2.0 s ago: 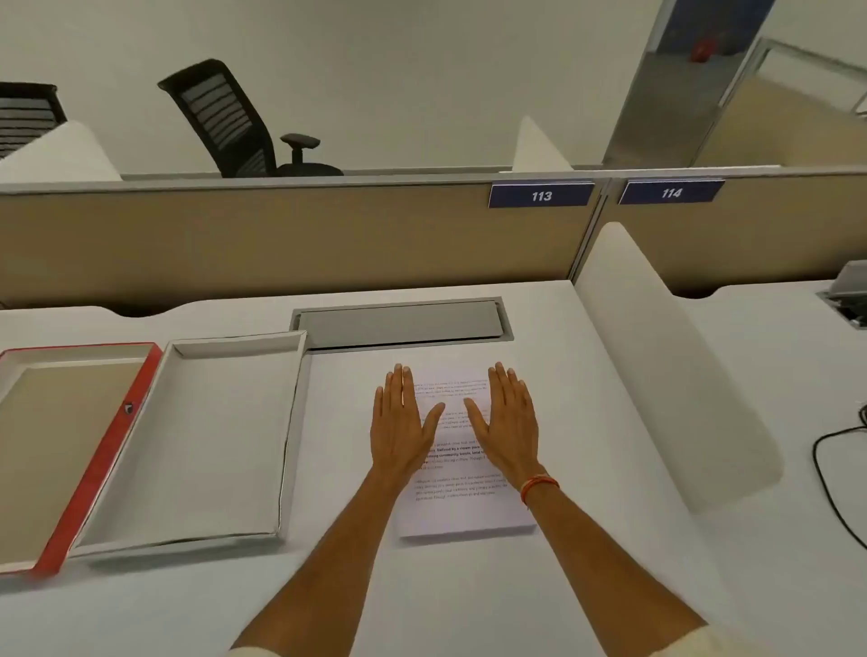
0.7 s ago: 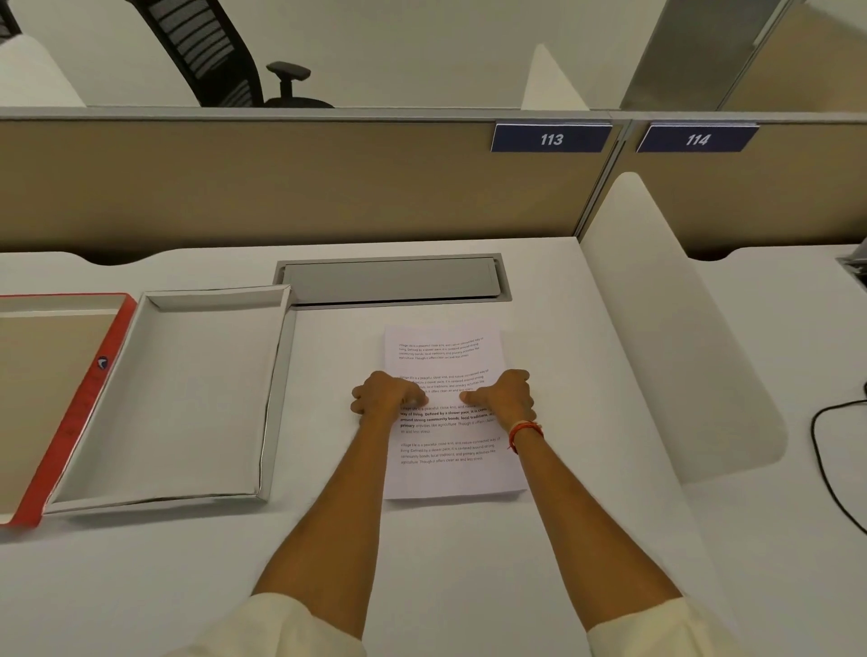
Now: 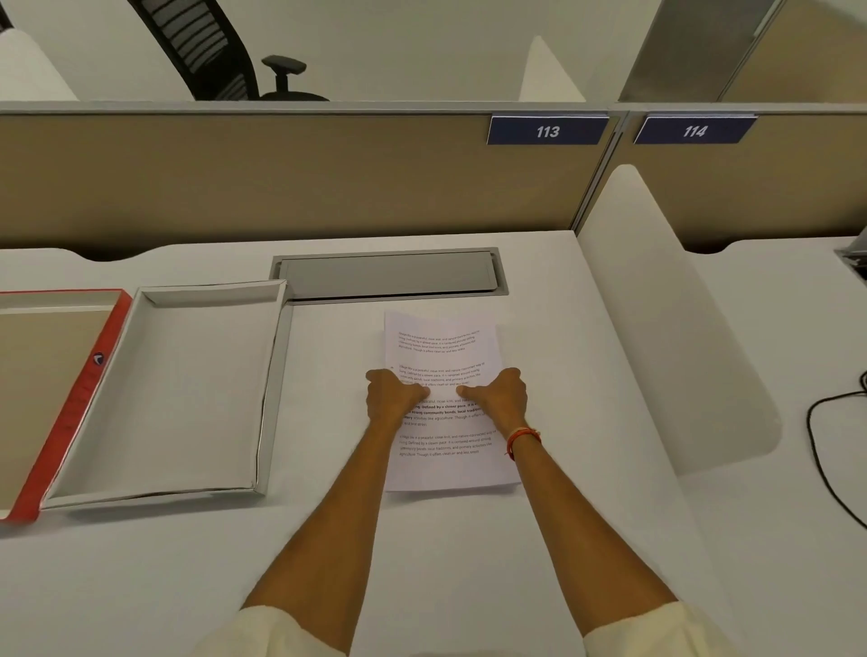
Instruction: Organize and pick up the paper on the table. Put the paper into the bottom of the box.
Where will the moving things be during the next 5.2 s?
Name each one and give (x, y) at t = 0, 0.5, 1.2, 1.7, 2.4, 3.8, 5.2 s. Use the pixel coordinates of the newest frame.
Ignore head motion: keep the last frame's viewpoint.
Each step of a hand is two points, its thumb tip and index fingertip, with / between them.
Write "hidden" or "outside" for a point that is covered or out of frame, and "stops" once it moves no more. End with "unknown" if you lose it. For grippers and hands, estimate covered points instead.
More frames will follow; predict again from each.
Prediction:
stack of printed paper: (446, 401) (449, 341) (453, 347) (452, 347) (439, 340) (136, 382) (166, 383)
left hand: (432, 391)/(391, 381) (427, 340)/(389, 322) (434, 349)/(392, 319) (429, 348)/(387, 317) (417, 323)/(376, 304) (140, 373)/(129, 355) (160, 380)/(146, 361)
right hand: (457, 390)/(493, 382) (468, 335)/(507, 321) (471, 348)/(513, 320) (466, 344)/(516, 312) (458, 318)/(503, 302) (192, 360)/(227, 351) (221, 368)/(251, 358)

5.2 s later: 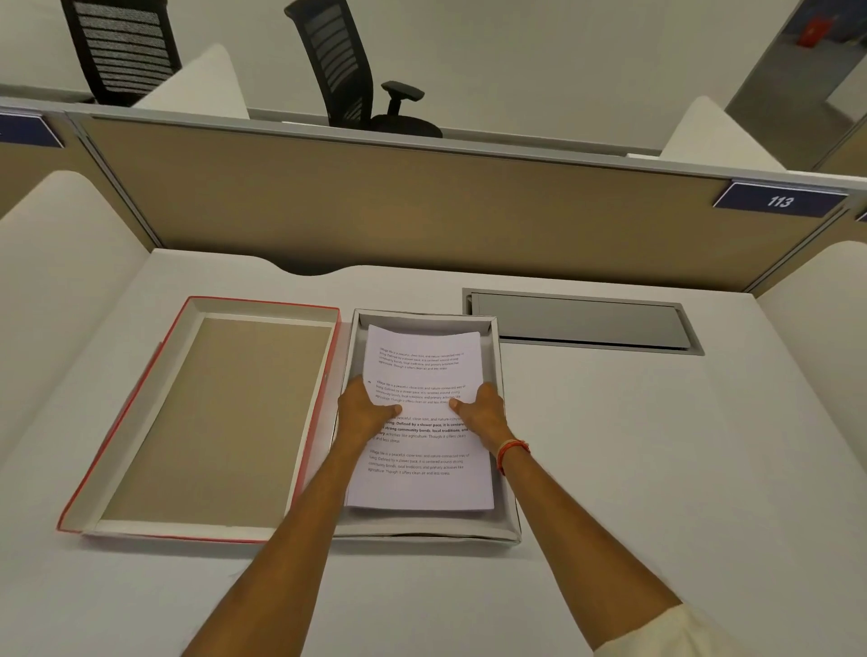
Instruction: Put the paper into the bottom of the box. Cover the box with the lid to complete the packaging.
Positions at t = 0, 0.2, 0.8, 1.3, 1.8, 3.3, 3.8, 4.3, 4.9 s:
left hand: (400, 409)/(378, 386) (402, 411)/(379, 386) (406, 413)/(372, 388) (401, 417)/(375, 396) (400, 423)/(373, 396) (440, 500)/(432, 482) (439, 504)/(434, 486) (440, 496)/(434, 475) (218, 437)/(207, 422)
right hand: (451, 402)/(472, 394) (449, 404)/(467, 398) (447, 416)/(473, 400) (460, 418)/(477, 406) (463, 420)/(479, 406) (442, 329)/(429, 333) (435, 329)/(426, 337) (439, 333)/(428, 342) (375, 368)/(372, 347)

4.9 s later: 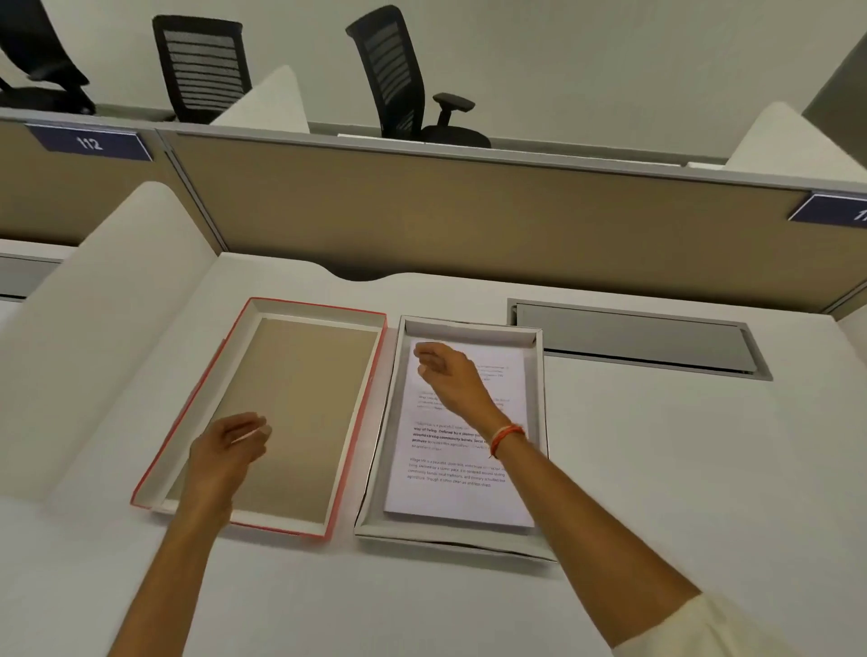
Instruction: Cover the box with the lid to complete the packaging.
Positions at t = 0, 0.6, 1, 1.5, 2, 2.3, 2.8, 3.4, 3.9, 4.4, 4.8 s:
red-edged box lid: (278, 413) (276, 417) (259, 411) (277, 400) (293, 398) (398, 415) (461, 426) (463, 430) stops
left hand: (266, 433)/(257, 418) (171, 459)/(156, 445) (120, 444)/(124, 428) (185, 405)/(166, 393) (217, 385)/(252, 399) (306, 399)/(330, 399) (384, 398)/(380, 374) (388, 405)/(375, 372) (408, 409)/(380, 373) (446, 415)/(418, 368) (440, 418)/(413, 374)
right hand: (415, 376)/(414, 355) (325, 474)/(337, 429) (292, 450)/(319, 404) (182, 339)/(198, 340) (342, 347)/(332, 338) (495, 383)/(490, 372) (553, 424)/(560, 406) (550, 426)/(553, 410) (531, 426)/(563, 400) (492, 419)/(528, 383) (489, 423)/(526, 387)

